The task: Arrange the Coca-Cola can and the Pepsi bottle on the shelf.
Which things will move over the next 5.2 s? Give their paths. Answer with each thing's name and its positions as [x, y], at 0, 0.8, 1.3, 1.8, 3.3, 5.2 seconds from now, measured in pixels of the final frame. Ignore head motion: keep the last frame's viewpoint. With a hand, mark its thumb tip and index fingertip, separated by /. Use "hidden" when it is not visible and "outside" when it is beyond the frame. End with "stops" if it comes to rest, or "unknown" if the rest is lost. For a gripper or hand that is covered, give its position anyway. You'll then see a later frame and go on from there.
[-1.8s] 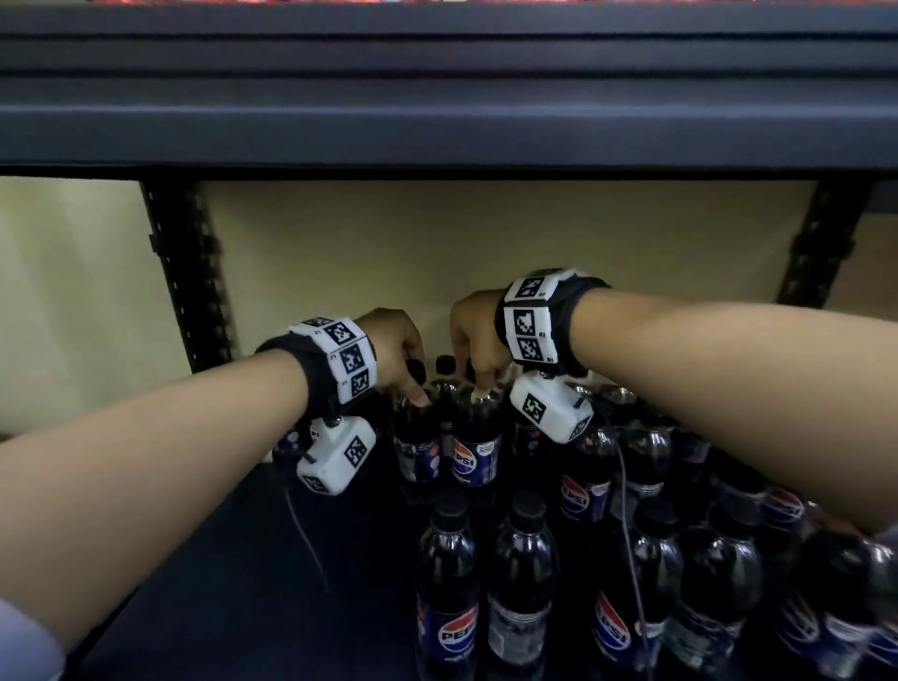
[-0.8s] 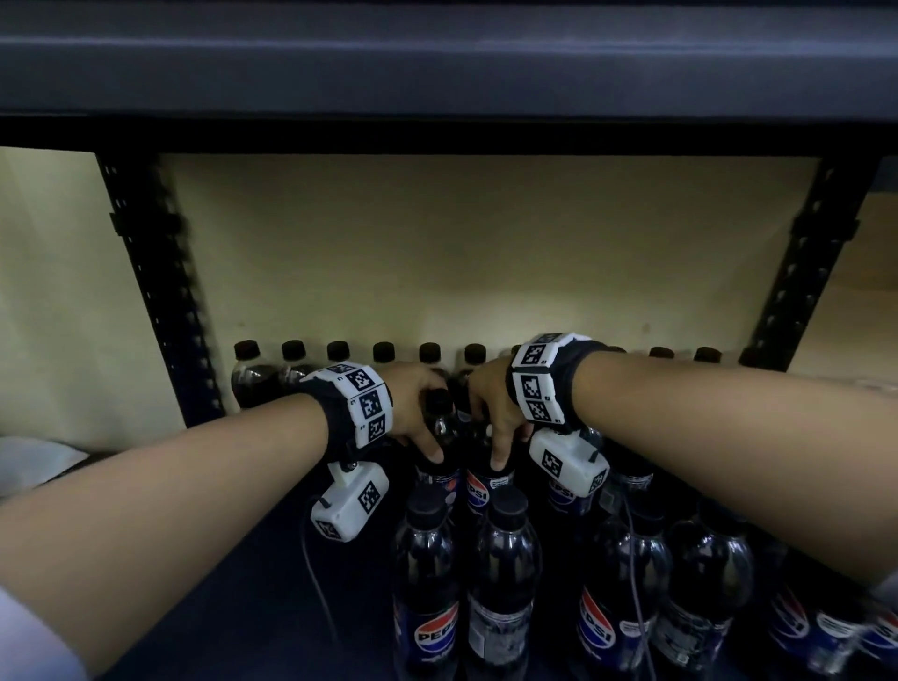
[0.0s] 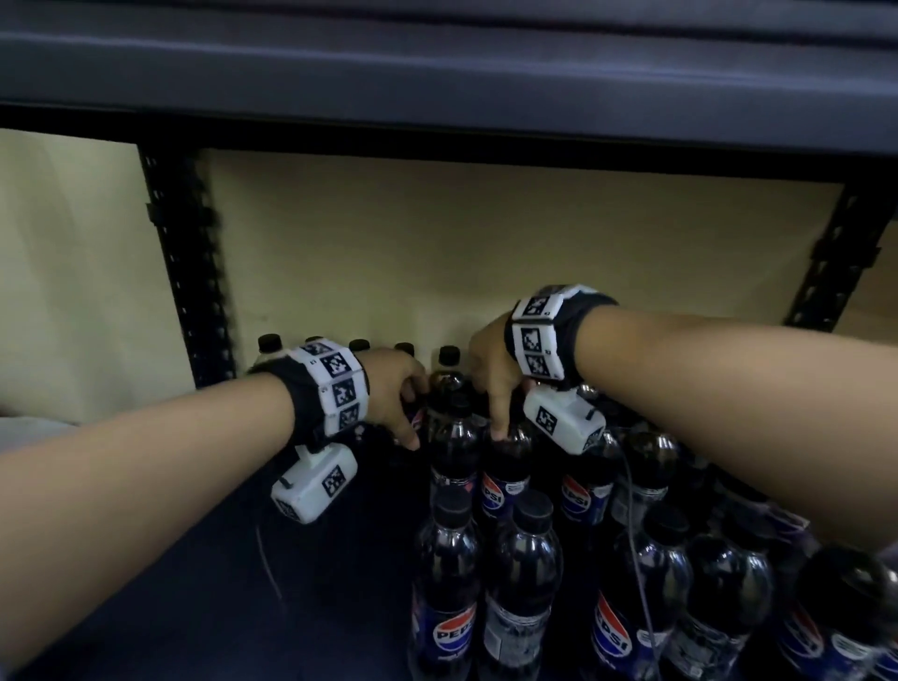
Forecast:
Pepsi bottle: [269, 354] [263, 397] [260, 406] [238, 412] [221, 604] [251, 573]
Pepsi bottle: hidden [310, 402] [307, 407] [304, 412] [316, 587] [330, 575]
left hand: [421, 447]/[425, 396] [275, 361]/[271, 325] [284, 369]/[258, 363] [262, 374]/[250, 354] [244, 576]/[252, 505] [333, 336]/[317, 307]
right hand: [484, 449]/[499, 413] [309, 347]/[319, 319] unknown

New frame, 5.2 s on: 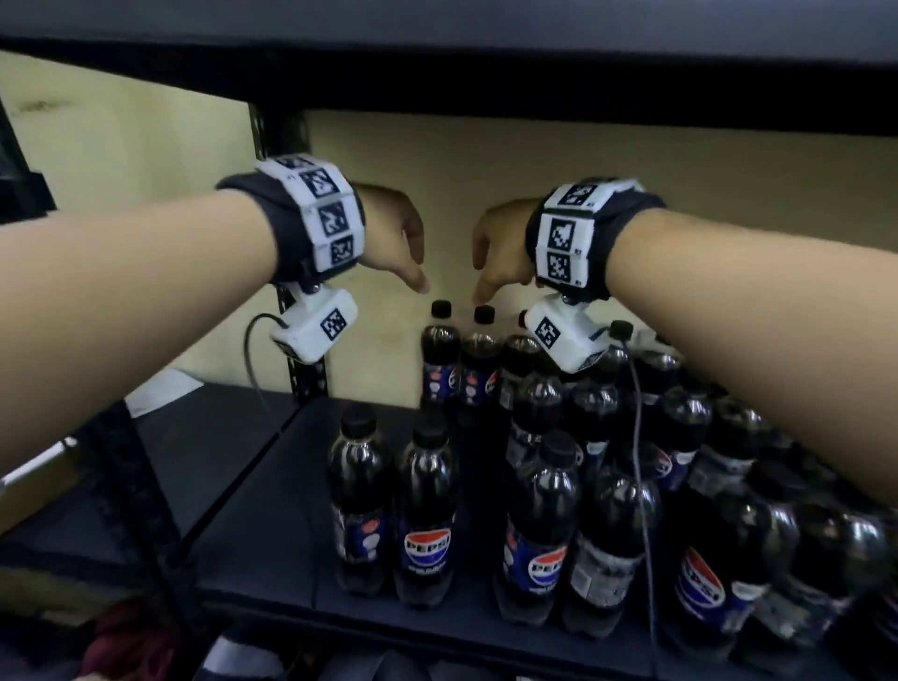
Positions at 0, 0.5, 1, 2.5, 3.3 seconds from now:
Pepsi bottle: [441, 362] [439, 355] [429, 362] [394, 402] [400, 393]
Pepsi bottle: [481, 366] [476, 366] [472, 366] [441, 404] [449, 402]
left hand: [437, 288]/[418, 262] [449, 316]/[448, 283] [429, 336]/[423, 324] [398, 386]/[404, 360] [461, 311]/[438, 297]

